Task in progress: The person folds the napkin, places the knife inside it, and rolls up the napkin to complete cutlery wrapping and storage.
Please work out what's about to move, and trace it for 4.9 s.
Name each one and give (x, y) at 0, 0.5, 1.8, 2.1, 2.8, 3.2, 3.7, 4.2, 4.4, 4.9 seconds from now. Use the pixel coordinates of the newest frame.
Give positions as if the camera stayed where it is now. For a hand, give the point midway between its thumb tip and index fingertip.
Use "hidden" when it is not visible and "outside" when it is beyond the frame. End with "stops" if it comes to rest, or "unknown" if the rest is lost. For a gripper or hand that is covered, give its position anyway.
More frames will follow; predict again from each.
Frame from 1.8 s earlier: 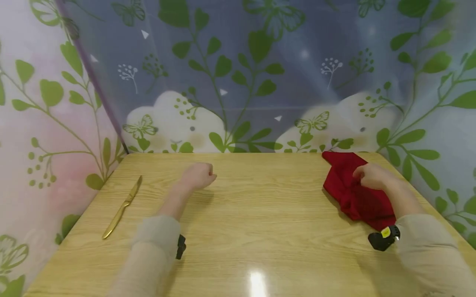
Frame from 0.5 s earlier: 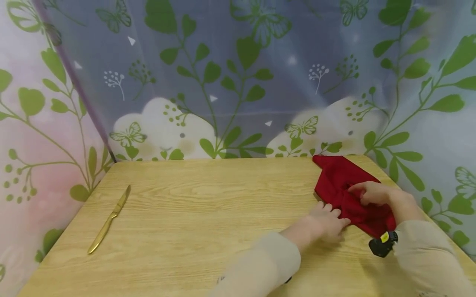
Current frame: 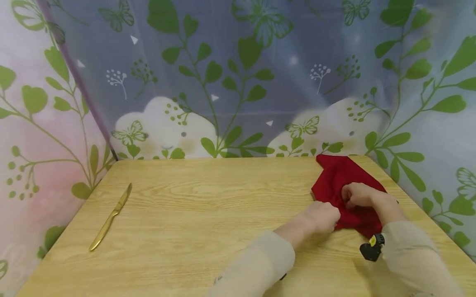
red cloth napkin: (344, 193) (341, 195) (316, 193) (302, 190) (291, 191) (289, 191) (283, 183) (275, 174) (270, 171) (255, 170)
left hand: (325, 221) (316, 216) (267, 171) (250, 169) (264, 156) (259, 151) (238, 137) (217, 130) (209, 127) (190, 126)
right hand: (339, 201) (337, 190) (325, 156) (312, 150) (269, 157) (274, 169) (285, 177) (298, 174) (305, 173) (317, 177)

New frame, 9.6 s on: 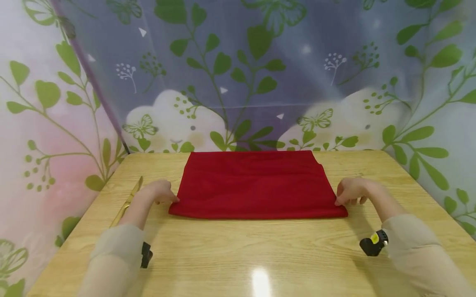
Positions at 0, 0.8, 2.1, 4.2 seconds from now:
red cloth napkin: (256, 186) (257, 186) (257, 194) (258, 209)
left hand: (179, 197) (178, 197) (180, 199) (209, 217)

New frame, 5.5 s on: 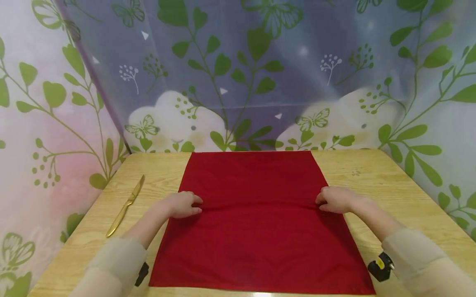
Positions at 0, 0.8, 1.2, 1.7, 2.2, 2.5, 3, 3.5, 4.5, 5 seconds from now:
left hand: (203, 204) (203, 209) (203, 210) (203, 210) (202, 209) (206, 207) (247, 211) (234, 215) (229, 212) (228, 212)
right hand: (315, 204) (313, 205) (314, 206) (315, 206) (316, 206) (313, 204) (273, 209) (289, 215) (353, 267) unknown

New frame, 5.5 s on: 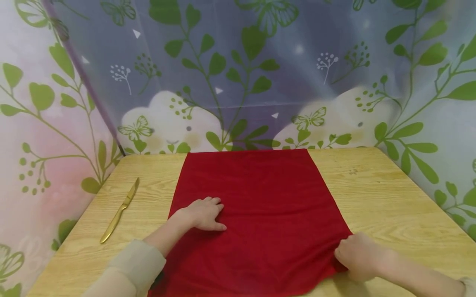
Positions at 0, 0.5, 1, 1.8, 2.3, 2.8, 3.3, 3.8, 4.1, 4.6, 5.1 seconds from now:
red cloth napkin: (254, 216) (252, 214) (246, 213) (238, 216) (235, 214) (227, 209) (223, 200) (218, 195) (217, 192) stops
left hand: (225, 213) (224, 211) (225, 215) (254, 181) (247, 175) (228, 161) (203, 149) (194, 143) (189, 142) (184, 149) (186, 149)
right hand: (343, 258) (334, 218) (298, 192) (261, 175) (261, 173) (266, 183) (261, 204) (255, 203) (255, 201) (249, 204) (247, 206)

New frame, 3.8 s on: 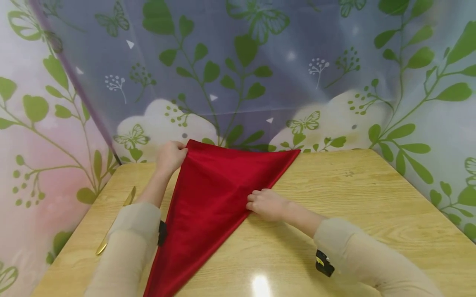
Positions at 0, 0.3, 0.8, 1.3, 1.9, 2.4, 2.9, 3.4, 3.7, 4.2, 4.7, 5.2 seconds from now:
red cloth napkin: (214, 201) (213, 198) (212, 199) (211, 198) (214, 197) (215, 196) (215, 196) (215, 197) (215, 195) (214, 195) (223, 192) (239, 191)
left hand: (190, 149) (184, 148) (180, 155) (181, 155) (188, 158) (188, 185) (216, 213) (234, 220) (229, 223) (218, 226) (214, 224) (215, 221)
right hand: (252, 208) (251, 206) (246, 209) (243, 211) (244, 212) (246, 210) (251, 198) (248, 200) (251, 195) (263, 184) (277, 194) (288, 203)

